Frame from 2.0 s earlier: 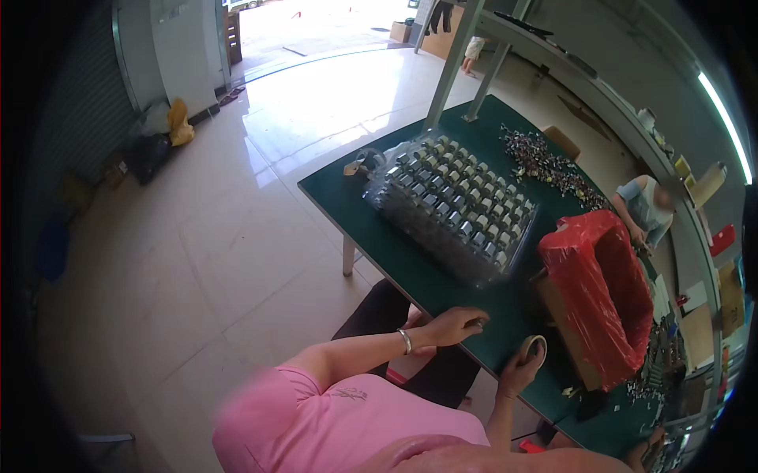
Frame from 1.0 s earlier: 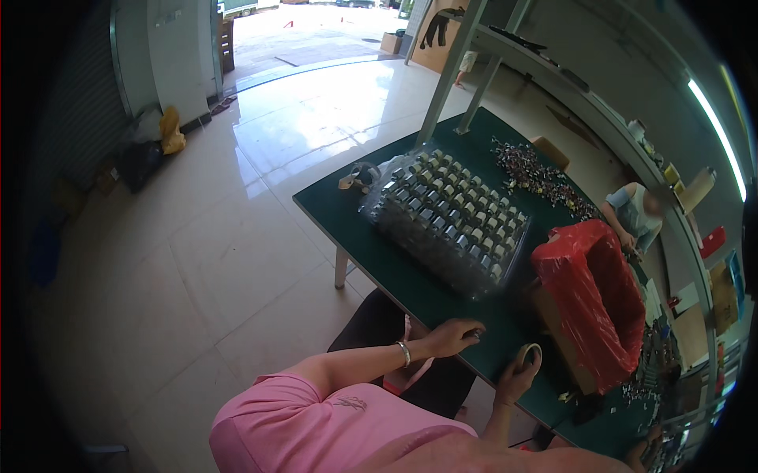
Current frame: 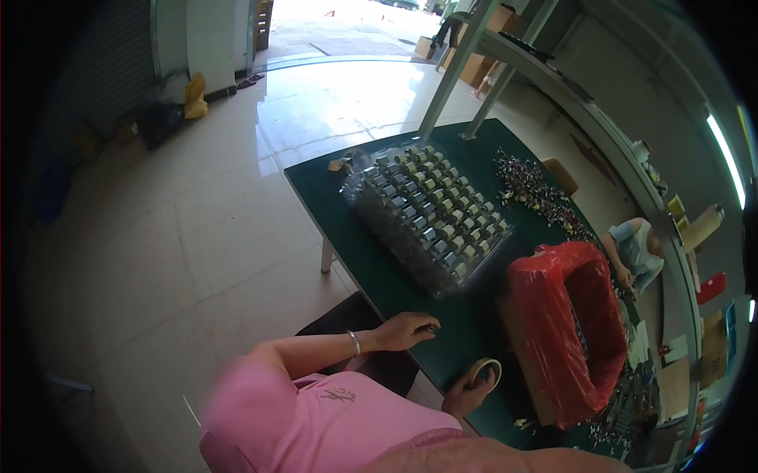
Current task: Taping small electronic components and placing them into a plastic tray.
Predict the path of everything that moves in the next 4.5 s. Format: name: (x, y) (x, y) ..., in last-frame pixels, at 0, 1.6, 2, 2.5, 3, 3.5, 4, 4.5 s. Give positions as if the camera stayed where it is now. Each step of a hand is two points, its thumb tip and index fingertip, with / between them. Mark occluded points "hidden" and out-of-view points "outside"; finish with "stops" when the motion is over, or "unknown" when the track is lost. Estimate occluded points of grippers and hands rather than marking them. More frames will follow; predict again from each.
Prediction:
roll of cream masking tape: (484, 375) (483, 362) (471, 372) (474, 365) (464, 357) (448, 362) (436, 367) (435, 370)
small silver electronic component: (428, 328) (421, 312) (444, 341) (436, 340) (429, 340) (422, 340) (426, 347) (427, 350)
left hand: (434, 337)/(441, 325) (432, 319)/(434, 317) (459, 350)/(463, 349) (462, 359)/(460, 357) (457, 351)/(457, 347) (420, 341)/(432, 332) (424, 347)/(434, 340) (423, 351)/(433, 346)
right hand: (471, 376)/(493, 370) (475, 368)/(503, 359) (456, 378)/(489, 367) (458, 372)/(483, 361) (459, 361)/(462, 360) (450, 360)/(449, 364) (435, 357)/(434, 364) (434, 357)/(433, 364)

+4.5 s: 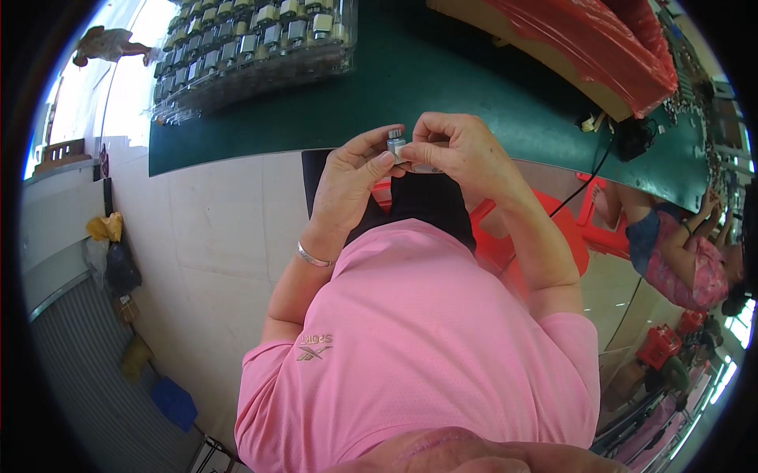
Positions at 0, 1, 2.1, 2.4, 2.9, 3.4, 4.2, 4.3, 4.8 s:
roll of cream masking tape: (426, 160) (427, 160) (423, 147) (416, 148) (402, 140) (440, 145) (383, 122) (395, 121) (413, 122)
small silver electronic component: (397, 144) (399, 149) (390, 149) (391, 153) (395, 161) (414, 154) (355, 139) (365, 138) (366, 148)
left hand: (391, 152)/(399, 130) (397, 156)/(403, 133) (390, 151)/(399, 144) (384, 155)/(399, 146) (394, 165)/(405, 156) (410, 145)/(417, 147) (370, 154)/(357, 123) (375, 152)/(362, 124) (376, 161)/(373, 140)
right hand: (407, 148)/(419, 153) (409, 152)/(421, 156) (408, 152)/(429, 139) (404, 167)/(416, 168) (403, 164)/(409, 151) (425, 151)/(441, 151) (377, 149)/(398, 148) (386, 147)/(407, 146) (388, 157)/(418, 153)

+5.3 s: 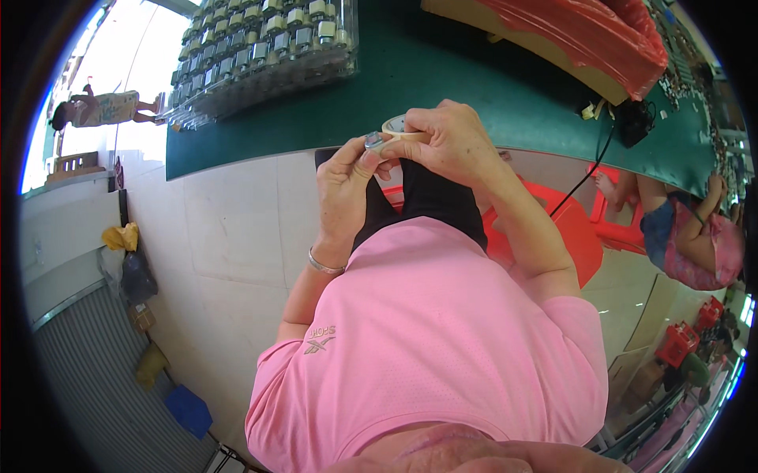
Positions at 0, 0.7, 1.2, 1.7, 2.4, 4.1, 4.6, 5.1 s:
small silver electronic component: (374, 142) (378, 151) (378, 152) (378, 159) (375, 151) (373, 154) (378, 157) (371, 146)
left hand: (378, 152)/(388, 139) (371, 155)/(384, 142) (368, 152)/(387, 140) (370, 158)/(388, 144) (377, 163)/(373, 141) (374, 165)/(378, 145) (373, 167)/(377, 147) (384, 161)/(377, 135)

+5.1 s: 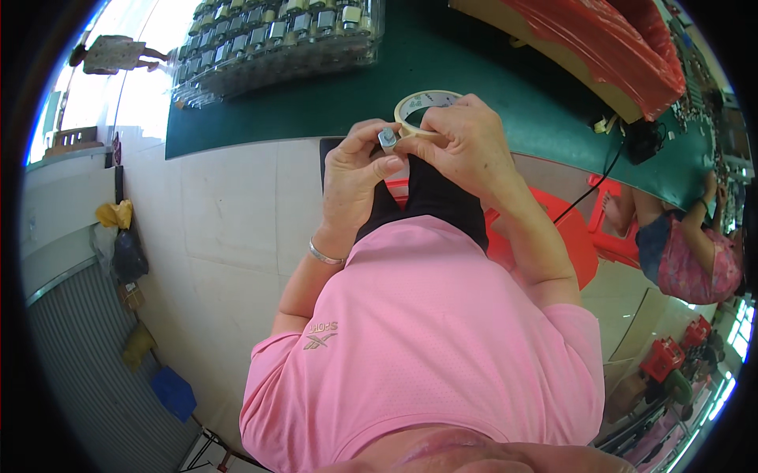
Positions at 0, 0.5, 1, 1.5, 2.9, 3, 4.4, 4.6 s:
roll of cream masking tape: (429, 115) (427, 123) (428, 114) (424, 122) (443, 116) (441, 118) (427, 134) (430, 131)
small silver electronic component: (387, 140) (388, 141) (385, 132) (387, 132) (395, 159) (392, 158) (403, 149) (401, 146)
left hand: (399, 156)/(394, 128) (394, 155)/(388, 131) (382, 141)/(393, 123) (380, 136)/(392, 122) (391, 169)/(380, 145) (399, 167)/(390, 139) (409, 161)/(412, 140) (403, 153)/(411, 146)
right hand: (407, 143)/(437, 142) (409, 147)/(432, 142) (398, 139)/(436, 140) (408, 133)/(440, 141) (430, 152)/(448, 155) (425, 153)/(443, 157) (417, 147)/(414, 126) (418, 145)/(416, 121)

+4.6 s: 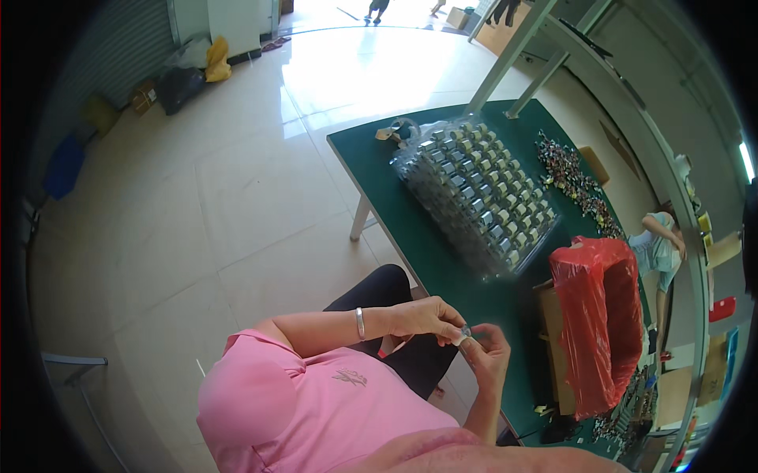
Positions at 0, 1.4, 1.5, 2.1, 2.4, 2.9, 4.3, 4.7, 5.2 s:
roll of cream masking tape: (476, 341) (468, 340) (466, 344) (467, 334) (472, 334) (476, 333) (509, 344) (514, 336) (506, 341)
small silver electronic component: (463, 335) (453, 327) (451, 329) (454, 320) (457, 324) (462, 319) (471, 292) (449, 283) (455, 293)
left hand: (464, 339)/(464, 339) (453, 339)/(454, 328) (453, 338)/(454, 330) (452, 318)/(459, 318) (456, 328)/(462, 324) (459, 328)/(468, 315) (475, 292)/(478, 297) (442, 264)/(457, 285) (458, 299)/(462, 297)
right hand: (463, 341)/(474, 330) (460, 337)/(472, 332) (459, 337)/(472, 331) (465, 329)/(478, 328) (464, 331)/(477, 331) (466, 329)/(475, 330) (522, 337)/(524, 335) (510, 336)/(518, 332) (497, 341)/(515, 334)

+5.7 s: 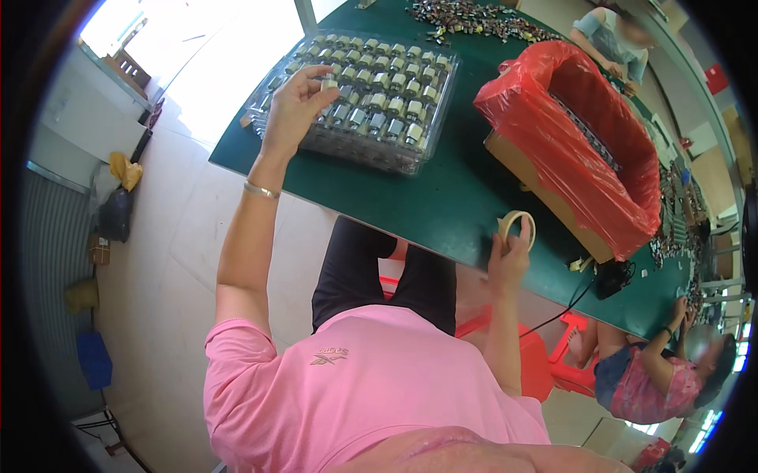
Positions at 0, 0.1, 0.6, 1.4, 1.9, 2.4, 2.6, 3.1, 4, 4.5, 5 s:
small silver electronic component: (329, 84) (333, 79) (345, 87) hidden hidden hidden hidden hidden hidden hidden hidden
small silver electronic component: hidden hidden hidden (323, 94) (315, 97) (418, 232) (422, 203) (423, 204) (424, 208) stops
left hand: (340, 93)/(335, 75) (343, 87)/(339, 70) (351, 96)/(355, 81) (330, 98)/(333, 87) (316, 104)/(322, 86) (419, 229)/(425, 225) (425, 210)/(429, 205) (427, 212)/(433, 199) (429, 216)/(433, 205) stops
right hand: (499, 235)/(527, 217) (500, 238)/(525, 220) (497, 239)/(521, 223) (490, 239)/(510, 220) (490, 237)/(515, 220) stops

